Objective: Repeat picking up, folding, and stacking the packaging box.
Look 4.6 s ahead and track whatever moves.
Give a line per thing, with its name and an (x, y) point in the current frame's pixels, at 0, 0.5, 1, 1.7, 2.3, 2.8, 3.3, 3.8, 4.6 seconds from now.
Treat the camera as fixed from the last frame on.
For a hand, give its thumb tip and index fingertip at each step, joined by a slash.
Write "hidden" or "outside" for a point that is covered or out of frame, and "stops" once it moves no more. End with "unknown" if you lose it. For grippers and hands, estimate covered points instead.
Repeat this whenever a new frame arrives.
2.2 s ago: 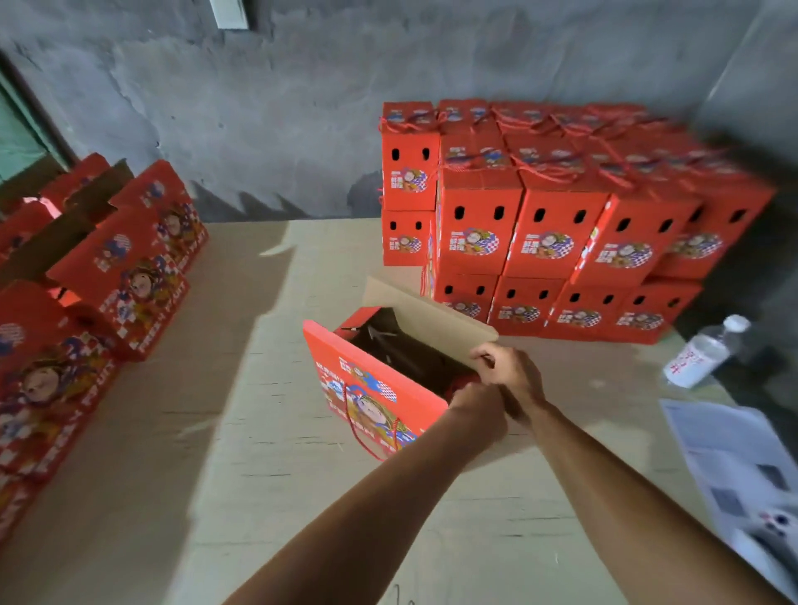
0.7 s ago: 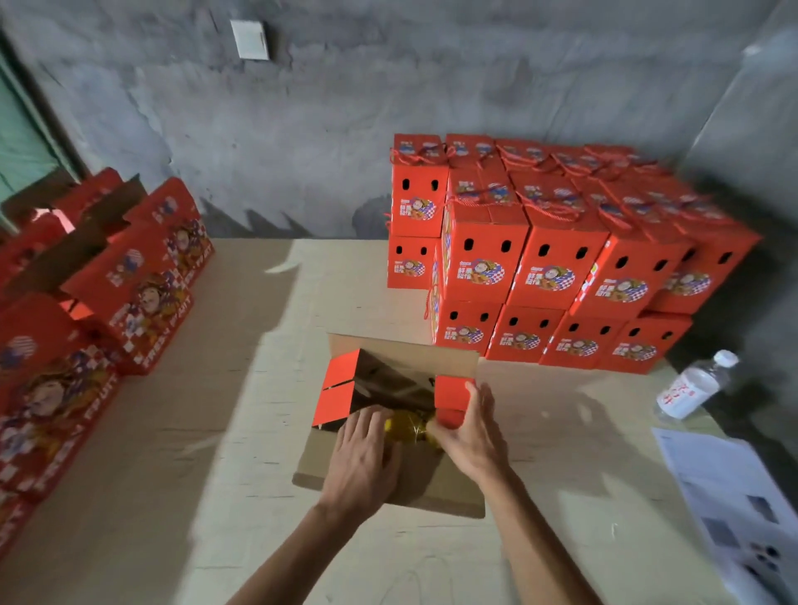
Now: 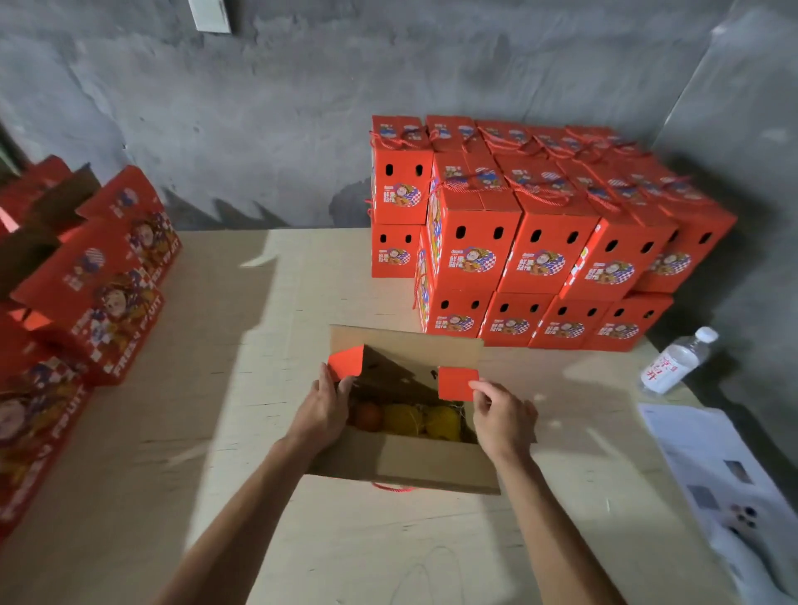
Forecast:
red fruit gift box with rope handles: (405, 418) (399, 425) (401, 427) (401, 426) (418, 459) (417, 469) (389, 467) (373, 463) (374, 463)
left hand: (338, 387)/(327, 373) (335, 399)/(314, 373) (334, 404)/(305, 345) (372, 402)/(349, 383) (406, 442)/(370, 416) (362, 448)/(356, 448) (366, 415)/(354, 433) (367, 414)/(346, 447) (378, 423)/(357, 448)
right hand: (476, 394)/(470, 384) (468, 391)/(476, 372) (462, 394)/(480, 339) (427, 404)/(453, 364) (418, 402)/(435, 398) (368, 430)/(386, 383) (376, 453)/(398, 468) (395, 418)/(417, 451) (400, 423)/(422, 458)

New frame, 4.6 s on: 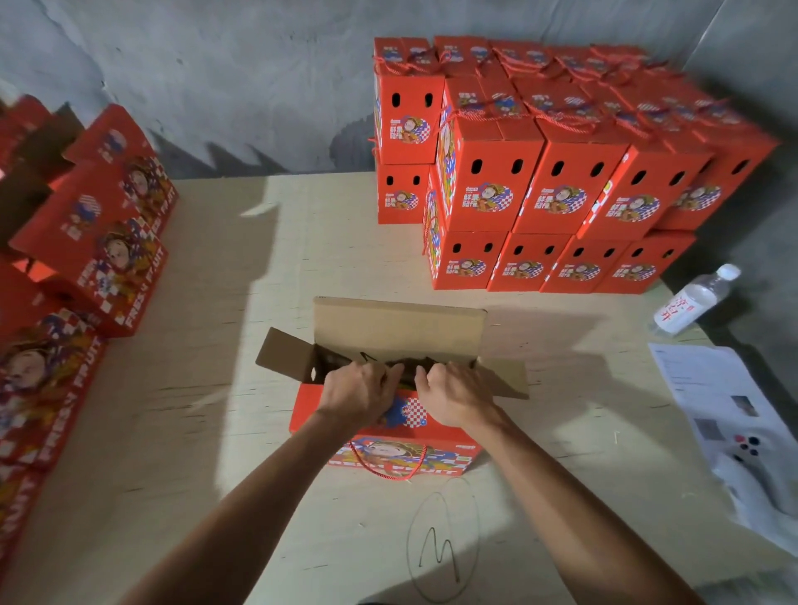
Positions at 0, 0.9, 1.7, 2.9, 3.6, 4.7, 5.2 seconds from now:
red fruit gift box with rope handles: (393, 402) (388, 402) (394, 402) (387, 407) (395, 407) (394, 414) (384, 416)
left hand: (396, 363)/(375, 388) (389, 365)/(375, 388) (322, 381)/(331, 369) (318, 382)/(329, 364) (316, 389)/(324, 377) (363, 450)/(329, 377) (347, 396)/(380, 424)
right hand: (417, 364)/(440, 396) (426, 383)/(448, 378) (457, 362)/(487, 333) (431, 389)/(447, 374) (370, 386)/(365, 376) (427, 384)/(452, 345) (411, 404)/(432, 434)

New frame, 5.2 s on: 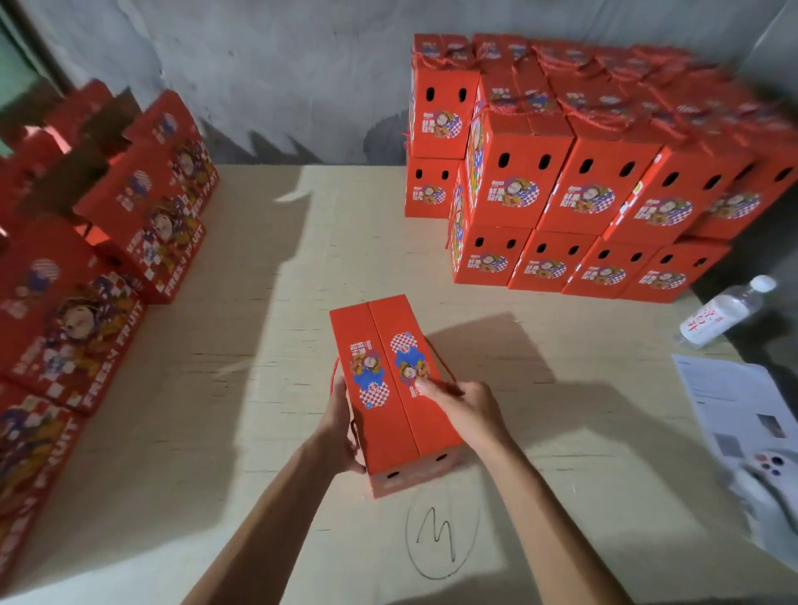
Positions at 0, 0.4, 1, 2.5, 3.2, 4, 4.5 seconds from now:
red fruit gift box with rope handles: (393, 389) (398, 391) (413, 377) (435, 239) (429, 231) stops
red fruit gift box with rope handles: (30, 455) (30, 455) (30, 455) (30, 455) outside (156, 450) (363, 387)
left hand: (360, 369)/(390, 400) (316, 345)/(318, 346) (379, 334)/(350, 322) (378, 198)/(384, 192) outside (42, 470)/(51, 466) (363, 401)/(361, 403)
right hand: (420, 380)/(439, 413) (390, 345)/(398, 350) (394, 237)/(402, 254) (396, 171)/(395, 161) outside (103, 420)/(109, 402) (426, 363)/(423, 365)

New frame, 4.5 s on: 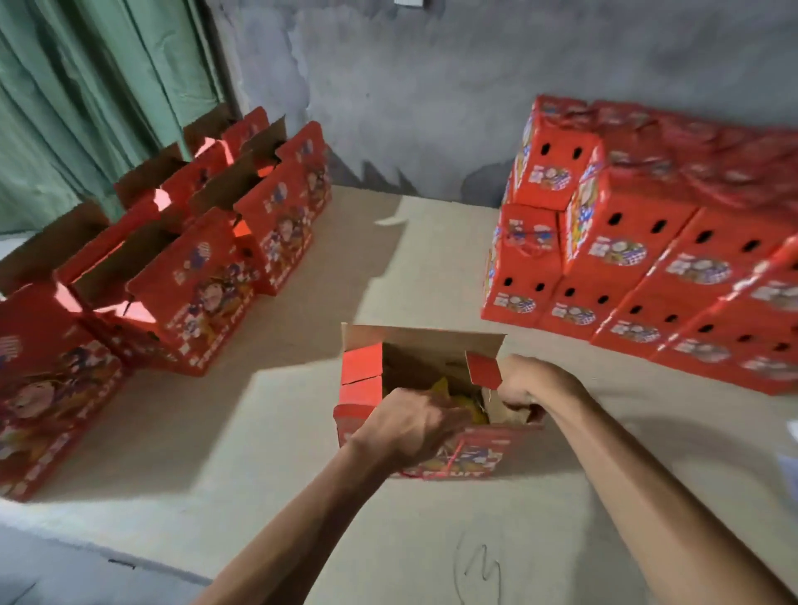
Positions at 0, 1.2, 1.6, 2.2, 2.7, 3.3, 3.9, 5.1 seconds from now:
red fruit gift box with rope handles: (430, 409) (468, 427) (491, 424) (508, 415) (512, 418) (510, 419) (506, 428) (528, 416)
left hand: (462, 416)/(457, 418) (560, 387)/(564, 395) (535, 364)/(521, 368) (489, 403)/(473, 363) (495, 402)/(488, 366) (464, 363)/(464, 358) (479, 384)/(477, 346) (532, 435)/(511, 417)
right hand: (518, 396)/(514, 398) (539, 353)/(551, 358) (548, 361)/(541, 346) (565, 404)/(565, 373) (620, 410)/(613, 383) (614, 413)/(605, 400) (611, 438)/(608, 397) (505, 372)/(531, 358)

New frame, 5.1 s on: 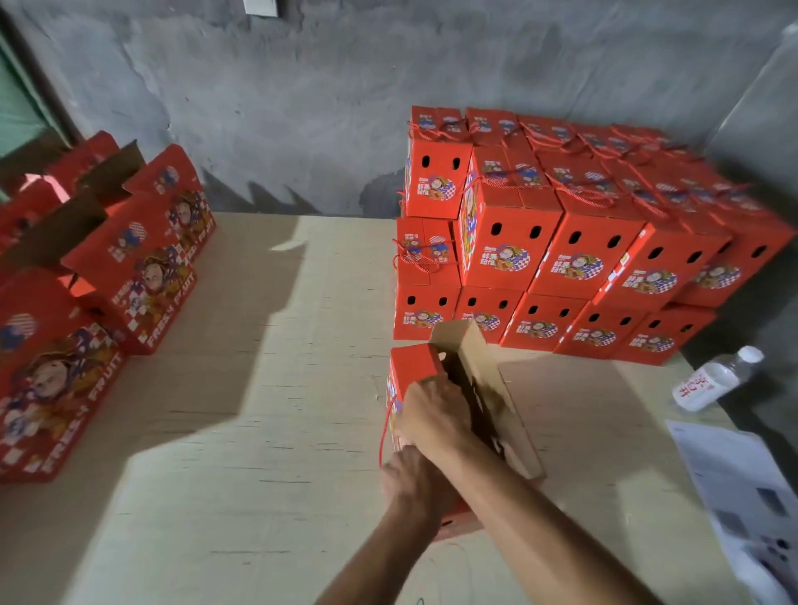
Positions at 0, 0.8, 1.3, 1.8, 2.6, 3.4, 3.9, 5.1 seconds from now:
red fruit gift box with rope handles: (451, 430) (423, 439) (415, 444) (417, 442) (416, 445) (416, 442) (417, 448) (415, 450)
left hand: (444, 471)/(423, 453) (421, 413)/(415, 418) (423, 413)/(416, 422) (374, 418)/(373, 393) (371, 412)/(369, 379) (347, 411)/(354, 403) (377, 419)/(382, 385) (406, 426)/(412, 411)
right hand: (408, 408)/(433, 385) (406, 467)/(416, 428) (476, 445)/(476, 428) (481, 437)/(503, 417) (471, 435)/(487, 411) (386, 422)/(396, 414) (423, 426)/(428, 405) (504, 440)/(501, 418)

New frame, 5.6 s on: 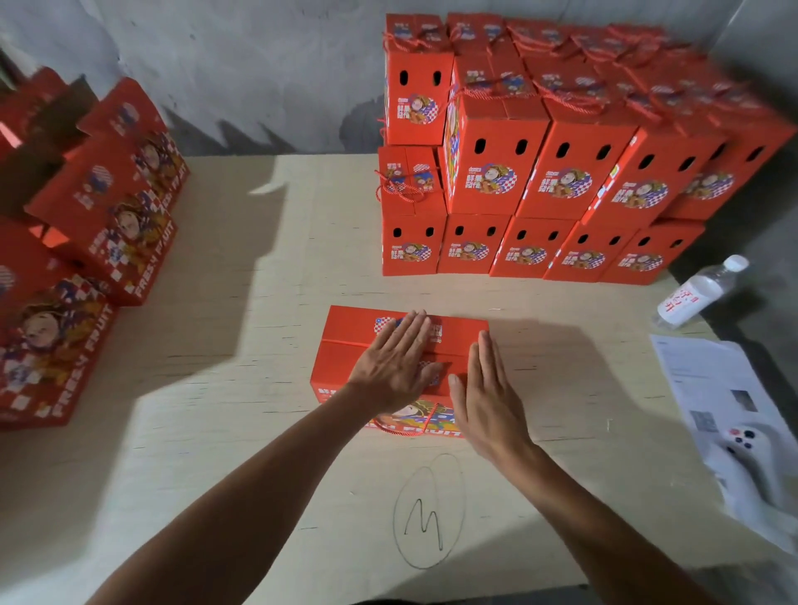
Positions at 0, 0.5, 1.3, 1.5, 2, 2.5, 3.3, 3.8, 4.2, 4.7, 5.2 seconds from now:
red fruit gift box with rope handles: (399, 371) (402, 369) (361, 382) (363, 381) (359, 395) (373, 273) (420, 155) (419, 155) (421, 142) (421, 142) hidden
red fruit gift box with rope handles: (40, 327) (40, 327) (40, 327) (40, 327) (40, 327) (40, 327) (40, 327) (40, 327) (40, 327) (40, 327) (19, 326)
left hand: (436, 362)/(428, 319) (411, 403)/(405, 339) (302, 373)/(343, 392) (279, 353)/(304, 361) (322, 255)/(313, 279) (386, 278)/(326, 199) (425, 122)/(421, 92) (409, 125)/(411, 100) (378, 182)/(364, 164) (56, 306)/(38, 290) outside
right hand: (455, 373)/(480, 342) (442, 341)/(471, 315) (372, 366)/(386, 393) (374, 366)/(393, 364) (306, 317)/(309, 330) (327, 95)/(334, 98) (411, 61)/(421, 76) (416, 99)/(419, 90) (394, 148)/(401, 129) (58, 299)/(59, 267) outside

